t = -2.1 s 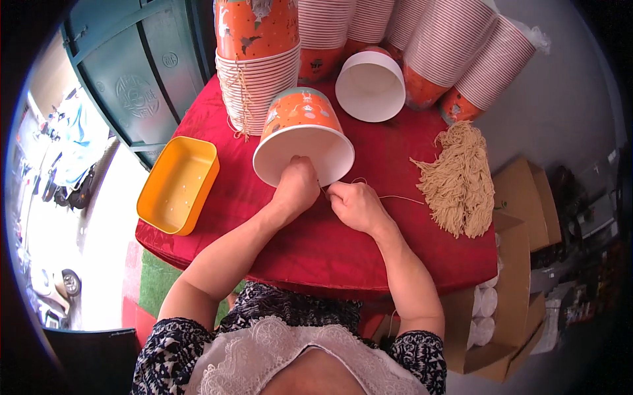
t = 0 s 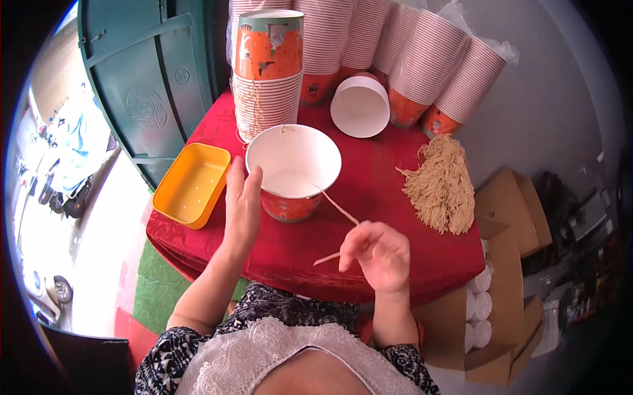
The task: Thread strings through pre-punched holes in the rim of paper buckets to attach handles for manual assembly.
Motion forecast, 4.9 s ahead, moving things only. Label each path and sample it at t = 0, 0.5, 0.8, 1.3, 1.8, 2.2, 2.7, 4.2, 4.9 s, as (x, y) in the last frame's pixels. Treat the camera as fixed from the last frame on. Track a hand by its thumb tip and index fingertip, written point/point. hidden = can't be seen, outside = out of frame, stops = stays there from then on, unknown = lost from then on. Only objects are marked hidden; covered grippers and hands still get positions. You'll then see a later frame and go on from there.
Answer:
tan twine string: (334, 203) (323, 187) (316, 185) (316, 188) (305, 190) (306, 190) (319, 186) stops
left hand: (255, 168)/(252, 161) (314, 237)/(311, 226) (311, 238)/(311, 230) (301, 220)/(301, 214) (276, 202)/(276, 199) (283, 192)/(283, 185) (306, 184)/(310, 183) (311, 196)/(308, 195) (301, 183)/(300, 184)
right hand: (381, 248)/(353, 240) (383, 220)/(358, 211) (354, 232)/(356, 215) (329, 228)/(332, 228) (320, 216)/(326, 222) (316, 214)/(323, 219) (314, 210)/(321, 213) (313, 207)/(318, 204) (321, 201)/(325, 191)

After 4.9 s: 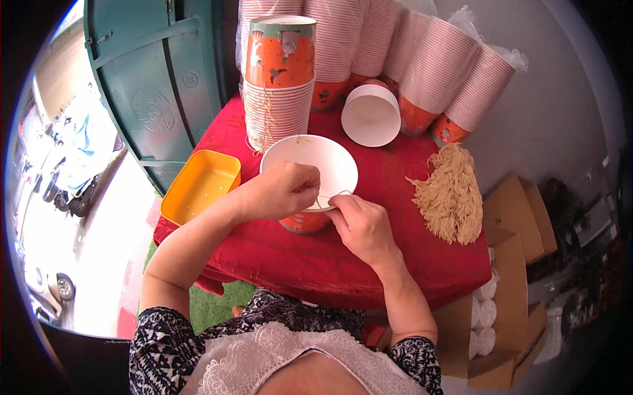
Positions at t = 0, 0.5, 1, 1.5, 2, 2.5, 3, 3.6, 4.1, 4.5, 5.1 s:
orange printed paper bucket: (310, 182) (317, 152) (321, 168) (322, 173) (326, 171) (327, 169) (333, 163) (335, 163) (330, 168) (317, 166) (313, 169)
tan twine string: (331, 196) (326, 181) (316, 186) (336, 209) hidden hidden hidden hidden hidden hidden (336, 194)
left hand: (312, 195)/(311, 195) (317, 196)/(312, 194) (325, 222)/(323, 217) (336, 223)/(331, 220) (345, 209)/(338, 209) (348, 204)/(341, 210) (354, 198)/(353, 205) (356, 200)/(356, 205) (351, 210)/(351, 211) (339, 207)/(340, 207) (334, 203)/(333, 205)
right hand: (331, 212)/(335, 203) (339, 195)/(343, 194) (339, 212)/(343, 216) (343, 223)/(341, 217) (348, 219)/(347, 213) (352, 214)/(348, 205) (356, 207)/(348, 198) (360, 204)/(357, 204) (355, 209)/(353, 210) (344, 204)/(342, 205) (349, 206)/(348, 204)

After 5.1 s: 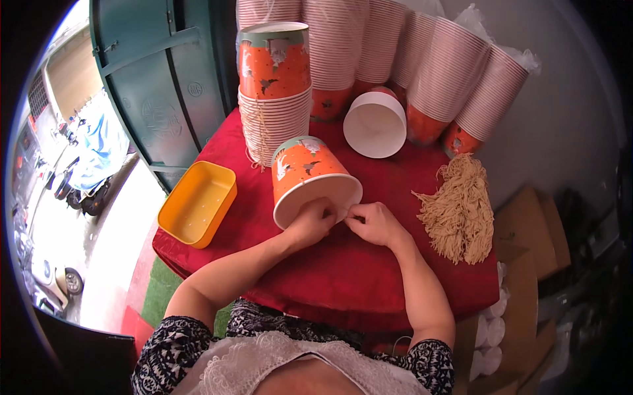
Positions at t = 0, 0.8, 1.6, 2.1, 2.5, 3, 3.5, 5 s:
tan twine string: (336, 208) (331, 220) (309, 243) (308, 244) (310, 242) (306, 247) stops
left hand: (334, 217)/(333, 219) (337, 225)/(337, 223) (336, 224)/(334, 221) (337, 224)/(334, 223) (339, 221)/(335, 220) (334, 223)/(332, 221) (333, 228)/(334, 223) (323, 223)/(320, 216)
right hand: (349, 221)/(349, 218) (345, 231)/(347, 226) (353, 218)/(353, 211) (345, 224)/(343, 215) (345, 222)/(347, 219) (343, 226)/(344, 227) (346, 215)/(346, 209) (346, 216)/(341, 207)

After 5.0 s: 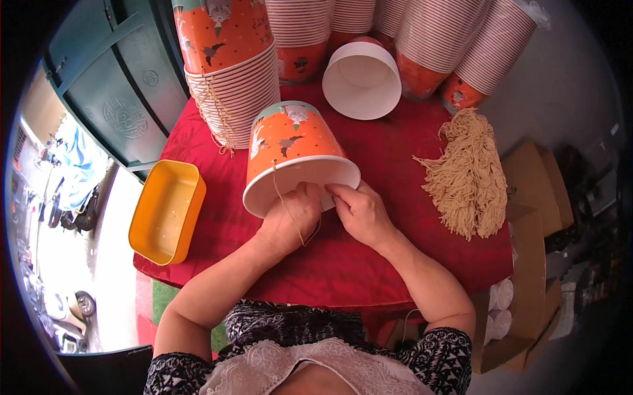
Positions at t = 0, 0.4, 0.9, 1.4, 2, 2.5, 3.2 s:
tan twine string: (301, 238) (301, 240) (300, 241) (300, 236) (300, 226) (304, 223) (312, 226)
left hand: (312, 206)/(307, 198) (323, 202)/(317, 196) (326, 204)/(318, 197) (321, 200)/(315, 197) (321, 198)/(313, 194) (322, 201)/(321, 202) (323, 208)/(320, 204)
right hand: (338, 196)/(331, 186) (342, 194)/(329, 179) (340, 199)/(334, 195) (335, 205)/(339, 202) (339, 219)/(342, 220) (344, 212)/(342, 212) (339, 210)/(344, 212)

